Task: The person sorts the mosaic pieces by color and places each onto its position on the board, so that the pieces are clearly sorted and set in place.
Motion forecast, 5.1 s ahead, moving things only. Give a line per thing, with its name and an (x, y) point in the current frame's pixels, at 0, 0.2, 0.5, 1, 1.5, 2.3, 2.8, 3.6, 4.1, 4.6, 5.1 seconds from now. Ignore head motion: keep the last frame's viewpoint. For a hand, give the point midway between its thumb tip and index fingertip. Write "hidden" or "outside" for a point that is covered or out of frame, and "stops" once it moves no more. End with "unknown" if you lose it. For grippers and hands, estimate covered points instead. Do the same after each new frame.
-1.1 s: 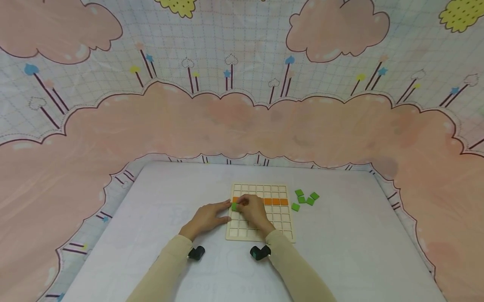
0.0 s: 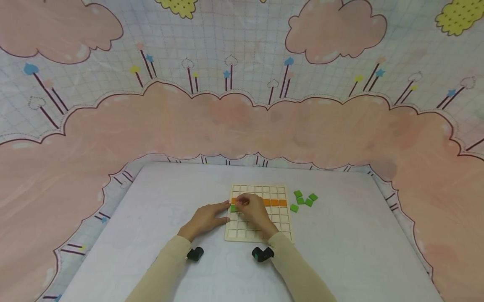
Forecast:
right hand: (231, 203) (232, 201) (236, 199) (251, 200) (273, 197) (298, 197) (306, 197) (310, 196) (311, 197) (313, 197) (309, 197)

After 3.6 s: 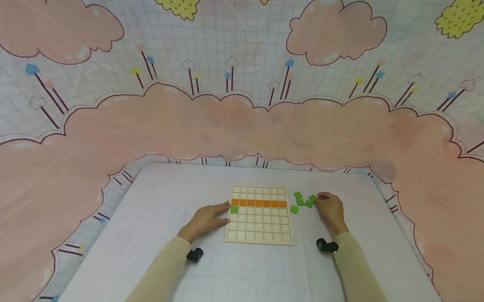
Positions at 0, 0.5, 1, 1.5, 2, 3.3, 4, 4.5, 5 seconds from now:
green square mosaic tile: (313, 198) (314, 198) (316, 198) (312, 199) (304, 197) (276, 200) (262, 202) (251, 205) (245, 206)
right hand: (311, 197) (311, 198) (314, 198) (309, 198) (301, 196) (274, 199) (258, 202) (248, 204) (242, 204)

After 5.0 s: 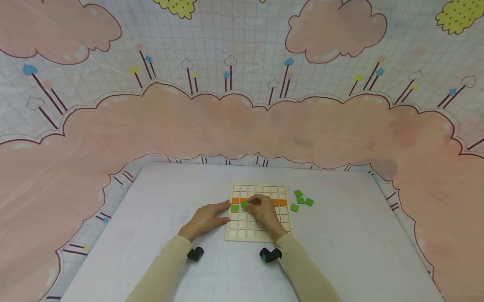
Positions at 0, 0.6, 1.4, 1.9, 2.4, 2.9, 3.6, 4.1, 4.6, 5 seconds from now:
right hand: (242, 203) (240, 206) (240, 205) (242, 205) (247, 204) (261, 204) (284, 204) (295, 204) (302, 202) (306, 200)

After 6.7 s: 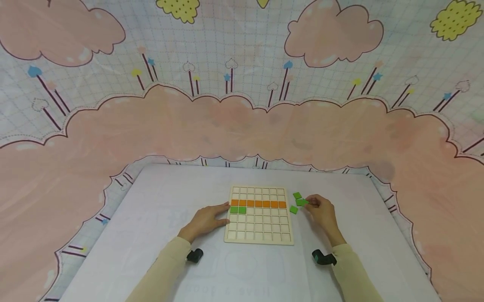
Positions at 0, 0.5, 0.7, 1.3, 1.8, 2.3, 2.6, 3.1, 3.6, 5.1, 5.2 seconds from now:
green square mosaic tile: (304, 202) (298, 199) (293, 199) (280, 199) (269, 202) (258, 204) (253, 206) (250, 208) stops
right hand: (301, 202) (295, 199) (290, 199) (277, 199) (265, 202) (254, 204) (250, 205) stops

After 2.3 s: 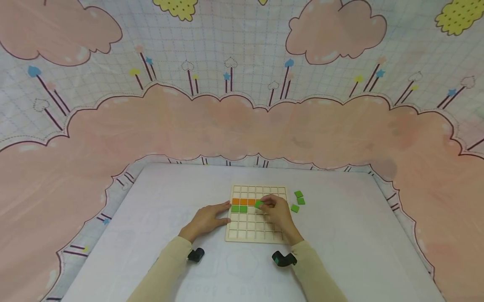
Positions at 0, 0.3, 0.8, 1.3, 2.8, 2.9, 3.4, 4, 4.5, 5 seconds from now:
right hand: (255, 204) (251, 204) (249, 205) (248, 207) (249, 207) (250, 207) (258, 205) (276, 201) (289, 201) (296, 201)

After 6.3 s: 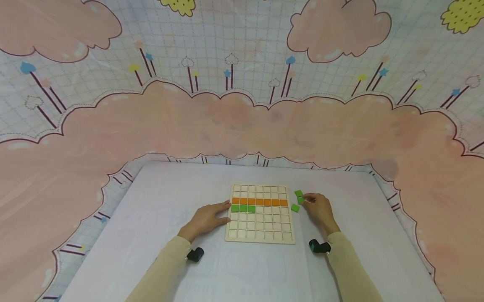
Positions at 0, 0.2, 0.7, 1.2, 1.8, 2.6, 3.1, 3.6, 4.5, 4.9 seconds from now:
green square mosaic tile: (301, 200) (302, 200) (304, 202) (303, 199) (292, 199) (274, 204) (264, 205) (260, 206) stops
right hand: (298, 200) (299, 201) (301, 201) (301, 199) (289, 199) (271, 203) (260, 204) (257, 205) stops

